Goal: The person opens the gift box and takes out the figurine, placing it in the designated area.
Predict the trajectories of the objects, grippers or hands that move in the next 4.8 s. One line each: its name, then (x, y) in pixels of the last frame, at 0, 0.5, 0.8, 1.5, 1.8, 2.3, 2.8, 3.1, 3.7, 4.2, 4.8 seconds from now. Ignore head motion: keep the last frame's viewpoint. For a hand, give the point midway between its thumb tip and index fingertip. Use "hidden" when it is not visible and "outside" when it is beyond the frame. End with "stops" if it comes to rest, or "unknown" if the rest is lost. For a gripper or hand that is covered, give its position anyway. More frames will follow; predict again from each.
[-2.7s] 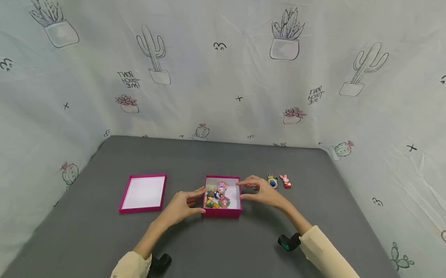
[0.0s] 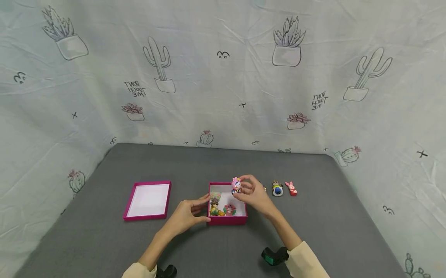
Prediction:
pink and white figurine with blue base: (236, 185) (246, 183) (260, 182) (310, 184) (312, 188) (305, 187) (304, 187) (304, 188) (303, 184) stops
right hand: (233, 189) (241, 186) (254, 185) (304, 187) (308, 192) (303, 191) (301, 191) (301, 192) (307, 189) (285, 178) (241, 192)

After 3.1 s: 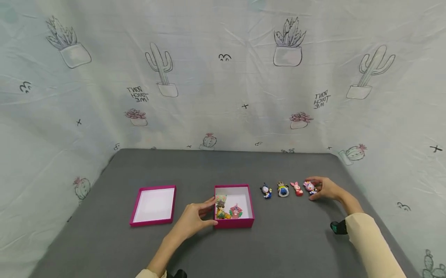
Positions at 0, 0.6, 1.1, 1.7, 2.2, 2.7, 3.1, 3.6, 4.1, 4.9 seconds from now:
round pink and green figurine: (236, 212) (236, 212) (236, 212) (236, 212) (236, 212) (236, 212) (243, 207) (240, 187) (249, 184) (276, 213)
left hand: (214, 214) (215, 213) (214, 215) (216, 205) (216, 205) (217, 210) (218, 211) (216, 206) stops
right hand: (307, 192) (313, 189) (290, 178) (246, 193) (238, 204) (237, 210) (235, 208) (237, 190) (245, 188) (270, 215)

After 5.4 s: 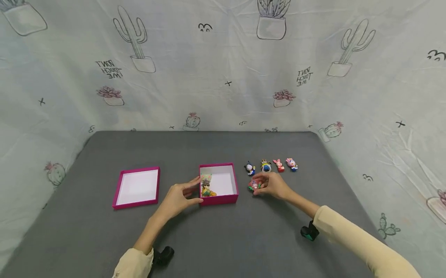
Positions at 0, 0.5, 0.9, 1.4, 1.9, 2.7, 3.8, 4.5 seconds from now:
right hand: (251, 187) (252, 189) (254, 191) (250, 178) (223, 178) (208, 187) (203, 188) (202, 189)

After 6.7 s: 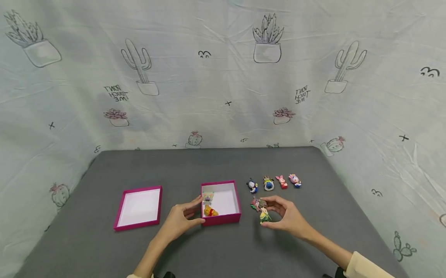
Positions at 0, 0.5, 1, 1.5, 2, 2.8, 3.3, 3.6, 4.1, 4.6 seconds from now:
yellow and green figurine with brown head: (264, 212) (276, 214) (277, 204) (274, 200) (274, 200) (273, 202) (271, 206) stops
right hand: (260, 214) (273, 216) (274, 206) (271, 203) (270, 202) (270, 204) (275, 196) (257, 193) (234, 198) (225, 197)

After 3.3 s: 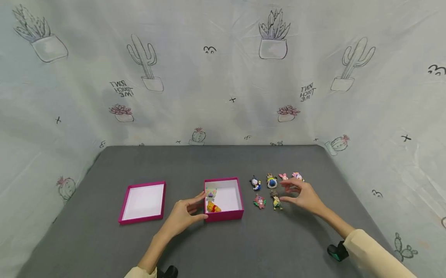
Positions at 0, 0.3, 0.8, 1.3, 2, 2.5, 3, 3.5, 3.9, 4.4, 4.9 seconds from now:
Winnie the Pooh figurine: (213, 208) (213, 208) (213, 208) (213, 208) (213, 208) (213, 208) (213, 208) (214, 208) (214, 208) (218, 196) (224, 184)
right hand: (278, 194) (261, 191) (238, 195) (228, 194) (209, 203) (208, 208) (210, 209) (210, 210) (211, 211) (213, 199) (220, 186)

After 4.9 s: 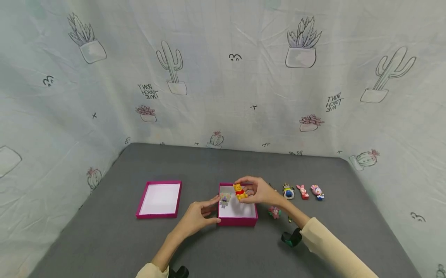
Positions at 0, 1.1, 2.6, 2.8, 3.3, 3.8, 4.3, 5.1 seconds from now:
Winnie the Pooh figurine: (240, 192) (302, 204) (318, 211) stops
left hand: (219, 211) (223, 220) stops
right hand: (236, 194) (297, 206) (313, 211) (318, 210) (280, 190) (237, 201) (229, 207) (223, 211)

